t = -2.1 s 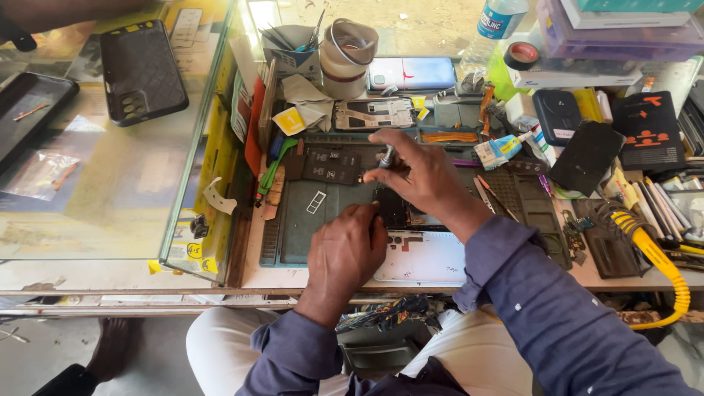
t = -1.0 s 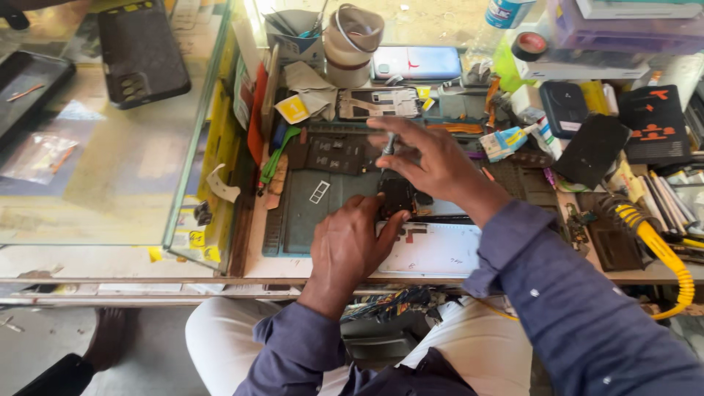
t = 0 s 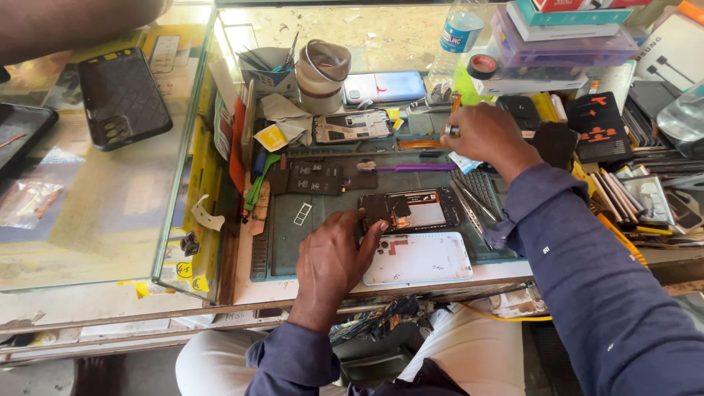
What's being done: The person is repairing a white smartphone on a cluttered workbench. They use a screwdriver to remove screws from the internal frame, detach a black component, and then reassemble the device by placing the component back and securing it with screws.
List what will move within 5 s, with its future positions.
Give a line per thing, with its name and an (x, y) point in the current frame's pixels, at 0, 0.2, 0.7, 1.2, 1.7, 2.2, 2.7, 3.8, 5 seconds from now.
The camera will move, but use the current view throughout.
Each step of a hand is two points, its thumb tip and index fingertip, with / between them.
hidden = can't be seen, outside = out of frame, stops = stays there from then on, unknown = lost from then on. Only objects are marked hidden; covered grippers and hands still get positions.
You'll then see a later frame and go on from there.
silver precision screwdriver: (449, 130) (445, 125) (455, 114) (445, 164) (407, 230) (444, 132) (439, 138) (455, 125) (413, 144)
small orange flex cable: hidden hidden hidden (426, 139) (374, 204) (368, 208) (369, 209) (367, 206) hidden
left hand: (383, 224)/(361, 215) (383, 224)/(361, 216) (382, 223)/(360, 217) (366, 224)/(357, 214) (367, 219)/(357, 208) (358, 217)/(352, 213) (358, 218)/(352, 215) (355, 215)/(350, 212) (358, 218)/(345, 199)
right hand: (445, 140)/(451, 134) (440, 140)/(442, 131) (441, 120)/(445, 115) (436, 148)/(433, 147) (406, 219)/(390, 211) (438, 141)/(436, 135) (436, 151)/(427, 146) (451, 119)/(444, 123) (400, 160)/(416, 157)

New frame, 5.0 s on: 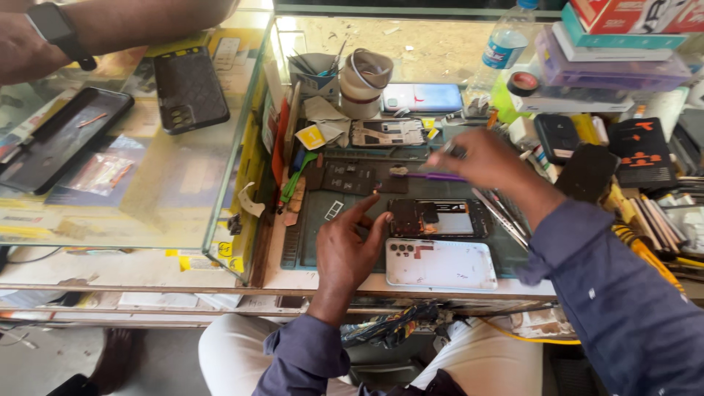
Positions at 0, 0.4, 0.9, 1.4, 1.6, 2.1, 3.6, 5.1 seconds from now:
silver precision screwdriver: (445, 152) (468, 135) (465, 179) (467, 212) (473, 218) (559, 173) (423, 225) (428, 217)
left hand: (388, 216)/(376, 197) (379, 214)/(376, 201) (333, 207)/(334, 201) (306, 228)/(314, 227) (316, 225)/(319, 227) (306, 219)/(305, 214) (370, 224)/(370, 219) (398, 245)/(384, 237)
right hand: (431, 165)/(447, 165) (455, 142)/(463, 142) (471, 165)/(456, 174) (474, 206)/(458, 205) (477, 212)/(460, 211) (590, 163)/(560, 162) (415, 228)/(422, 198) (427, 218)/(441, 193)

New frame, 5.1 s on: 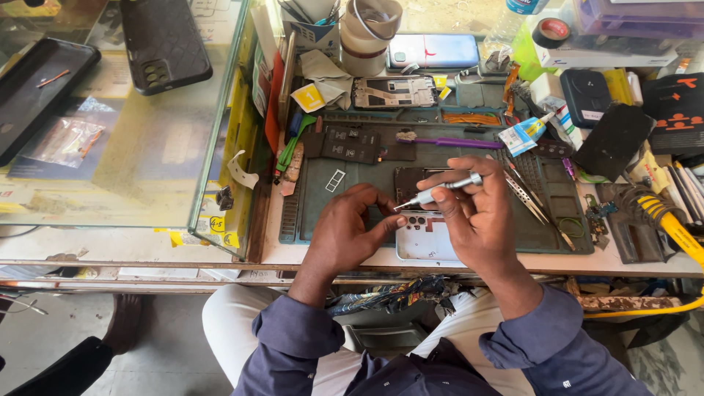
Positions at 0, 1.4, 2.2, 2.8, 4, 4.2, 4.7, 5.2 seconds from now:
silver precision screwdriver: (438, 192) (415, 200) (422, 182) (416, 181) (404, 193) (409, 188) (414, 188) (534, 162)
left hand: (403, 223)/(387, 213) (393, 219)/(393, 211) (386, 214)/(394, 199) (385, 219)/(394, 201) (397, 222)/(389, 211) (398, 222)/(391, 208) (399, 221)/(389, 211) (403, 219)/(400, 204)
right hand: (437, 193)/(453, 166) (416, 212)/(413, 179) (416, 196)/(416, 160) (401, 196)/(404, 157) (395, 200)/(393, 160) (399, 196)/(401, 155) (402, 206)/(409, 166) (506, 157)/(547, 103)

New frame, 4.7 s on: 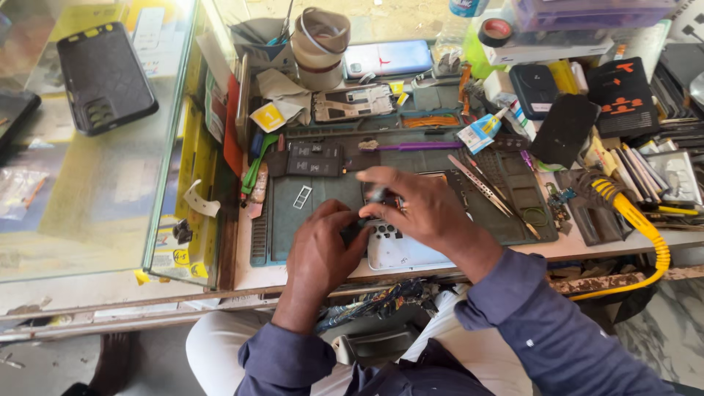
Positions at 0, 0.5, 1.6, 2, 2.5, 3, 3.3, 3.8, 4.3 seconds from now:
silver precision screwdriver: (375, 198) (487, 161) (540, 182) stops
white phone back cover: (416, 246) (416, 246) (419, 192) (411, 190) (413, 219) (409, 216) (418, 216) (402, 238) (401, 262)
smartphone body with black inner frame: (425, 185) (425, 185) (418, 194) (411, 190) (414, 219) (409, 216) (417, 217) (400, 240) (400, 262)
left hand: (368, 230)/(357, 222) (370, 229)/(366, 214) (354, 208)/(344, 191) (397, 272)/(391, 253) (417, 229)/(413, 192) (419, 212)/(426, 187) (428, 219)/(423, 179) (393, 218)/(401, 218) (404, 244)/(408, 245)
right hand: (366, 217)/(368, 178) (460, 159)/(491, 104) (437, 229)/(434, 175) (430, 221)/(419, 172) (429, 259)/(427, 213) (446, 282)/(451, 216) (450, 283)/(447, 299) (424, 318)/(440, 316) (438, 310)/(478, 304)

